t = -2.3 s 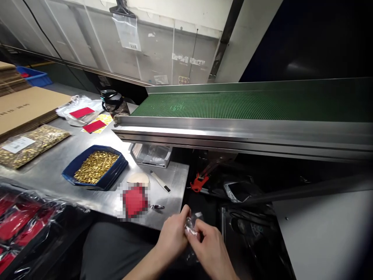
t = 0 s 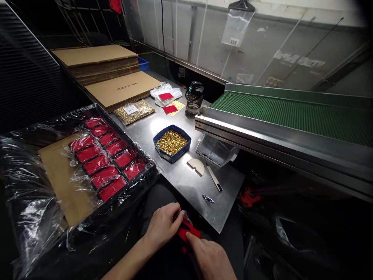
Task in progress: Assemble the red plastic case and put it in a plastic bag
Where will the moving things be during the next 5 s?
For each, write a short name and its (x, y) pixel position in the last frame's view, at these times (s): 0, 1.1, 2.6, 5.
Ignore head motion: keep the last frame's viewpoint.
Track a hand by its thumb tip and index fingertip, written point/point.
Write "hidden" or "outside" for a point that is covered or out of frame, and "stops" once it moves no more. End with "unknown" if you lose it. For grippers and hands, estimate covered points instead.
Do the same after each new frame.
red plastic case: (189, 233) (190, 226) (190, 239) (203, 250)
small clear plastic bag: (182, 221) (182, 236) (185, 255) (216, 254)
left hand: (181, 211)/(177, 220) (188, 234)/(184, 211) (188, 252)/(190, 222) (205, 279)/(203, 220)
right hand: (193, 250)/(185, 234) (195, 248)/(194, 221) (196, 264)/(196, 267) (255, 252)/(249, 240)

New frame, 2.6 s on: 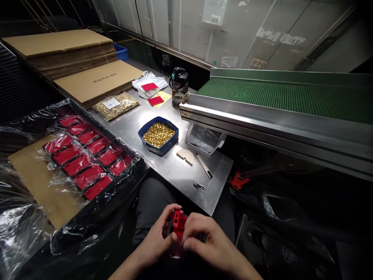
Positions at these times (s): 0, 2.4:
red plastic case: (178, 226) (192, 235)
small clear plastic bag: (174, 241) (205, 235)
left hand: (177, 238)/(180, 210) (195, 260)/(193, 207)
right hand: (185, 248)/(185, 250) (241, 229)/(236, 219)

